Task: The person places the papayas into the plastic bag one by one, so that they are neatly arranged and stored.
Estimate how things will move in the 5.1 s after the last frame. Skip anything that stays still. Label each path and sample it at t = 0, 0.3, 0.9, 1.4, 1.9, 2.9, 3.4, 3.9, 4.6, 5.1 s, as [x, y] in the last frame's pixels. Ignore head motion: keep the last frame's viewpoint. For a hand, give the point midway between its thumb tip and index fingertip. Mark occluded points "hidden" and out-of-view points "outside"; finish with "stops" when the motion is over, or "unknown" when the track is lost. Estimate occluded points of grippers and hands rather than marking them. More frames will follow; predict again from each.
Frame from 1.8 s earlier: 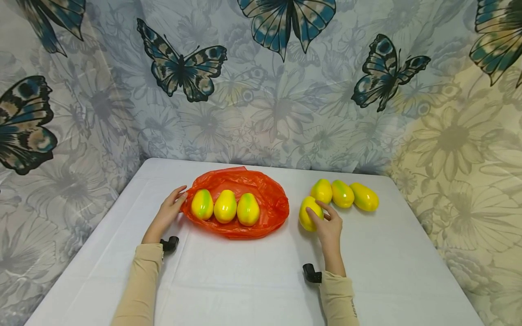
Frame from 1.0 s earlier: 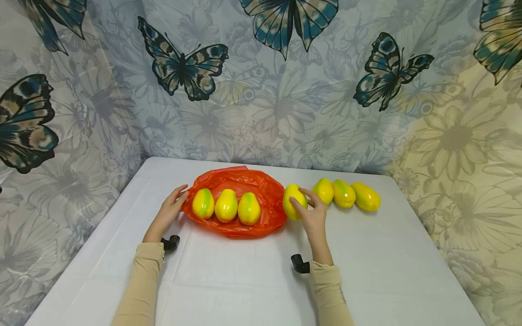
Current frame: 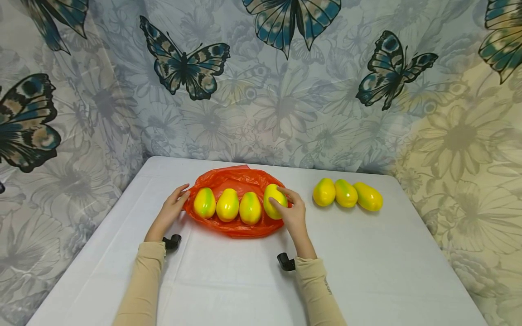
right hand: [281, 194] [279, 196] [277, 202] [280, 198] [298, 186] [329, 180] [328, 182] [328, 183] [328, 187] [326, 189]

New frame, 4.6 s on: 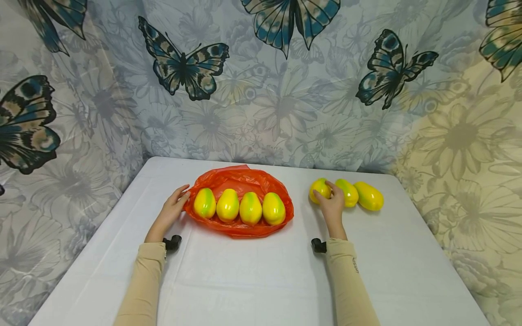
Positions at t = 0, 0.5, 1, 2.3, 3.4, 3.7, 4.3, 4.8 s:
yellow papaya: [321, 191] [320, 191] [320, 191] [316, 191] [306, 186] [300, 183] [287, 180] [277, 179]
right hand: [328, 187] [326, 188] [327, 189] [324, 189] [312, 185] [308, 183] [295, 180] [283, 177]

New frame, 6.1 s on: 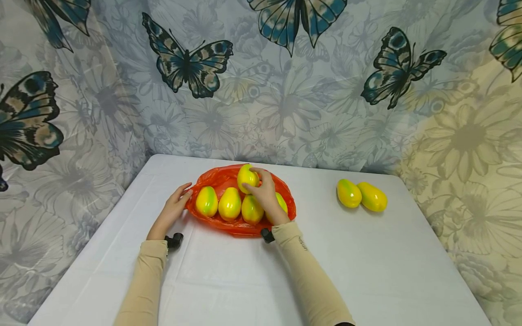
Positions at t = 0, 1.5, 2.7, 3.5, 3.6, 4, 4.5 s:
yellow papaya: [248, 178] [226, 177] [222, 179] stops
right hand: [254, 176] [231, 172] [227, 174] [229, 176] [229, 176] [230, 176] [230, 172]

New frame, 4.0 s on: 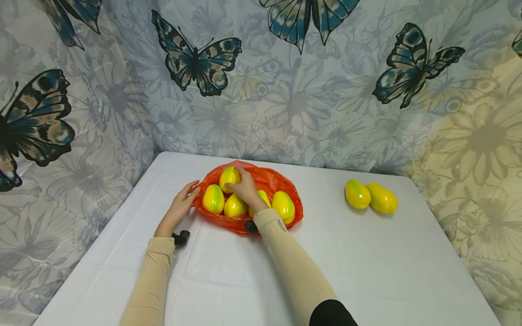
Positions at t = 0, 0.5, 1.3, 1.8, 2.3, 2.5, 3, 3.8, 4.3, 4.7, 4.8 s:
right hand: [236, 175] [237, 171] [247, 168] [261, 169] [273, 171] [282, 172] [305, 177] [348, 180] [365, 182] stops

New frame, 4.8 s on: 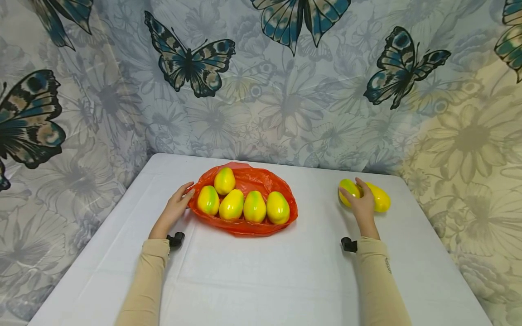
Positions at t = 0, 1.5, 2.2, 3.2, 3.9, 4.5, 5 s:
yellow papaya: [350, 193] [337, 190] [328, 187] [306, 178] [294, 175] [284, 174] [275, 174]
right hand: [358, 183] [348, 187] [338, 183] [316, 176] [303, 173] [293, 171] [284, 171]

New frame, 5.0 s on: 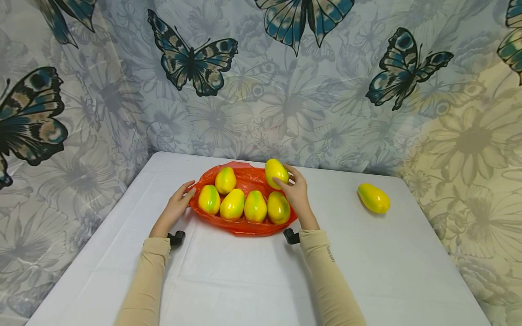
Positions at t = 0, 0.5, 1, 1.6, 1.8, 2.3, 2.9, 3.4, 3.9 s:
yellow papaya: [277, 174] [269, 175] [260, 176] [252, 178] [251, 178] [249, 177] stops
right hand: [285, 171] [277, 171] [268, 173] [261, 174] [259, 173] [256, 174] stops

